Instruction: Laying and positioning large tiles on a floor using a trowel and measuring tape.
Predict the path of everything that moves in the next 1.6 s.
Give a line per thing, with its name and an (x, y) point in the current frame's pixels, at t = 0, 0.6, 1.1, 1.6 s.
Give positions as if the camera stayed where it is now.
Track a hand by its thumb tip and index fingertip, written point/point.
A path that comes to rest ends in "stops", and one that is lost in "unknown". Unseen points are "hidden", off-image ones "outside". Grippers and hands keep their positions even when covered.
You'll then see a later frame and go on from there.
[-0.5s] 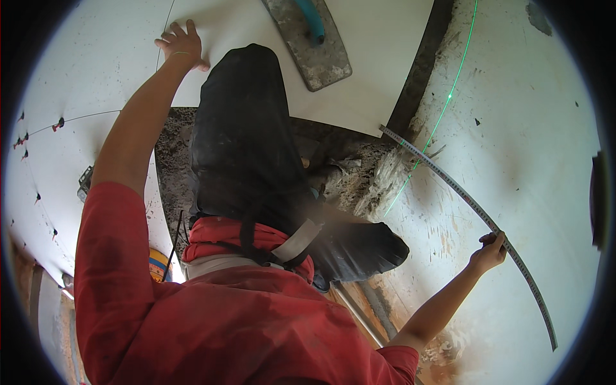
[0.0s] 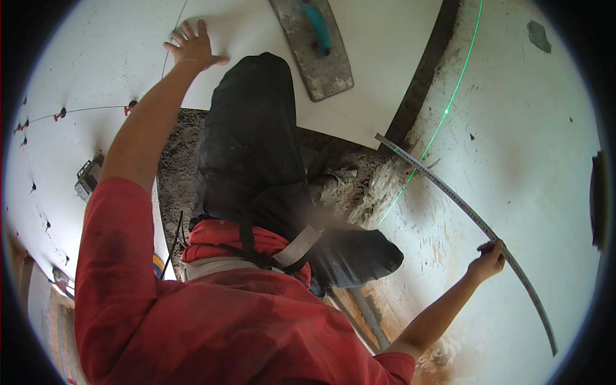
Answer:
long steel ruler: (481, 223) (525, 126) stops
left hand: (218, 61)/(201, 22) (219, 35)/(185, 28) stops
right hand: (502, 241)/(492, 248) (557, 146)/(551, 154) (553, 143)/(549, 150) (556, 141)/(550, 146)

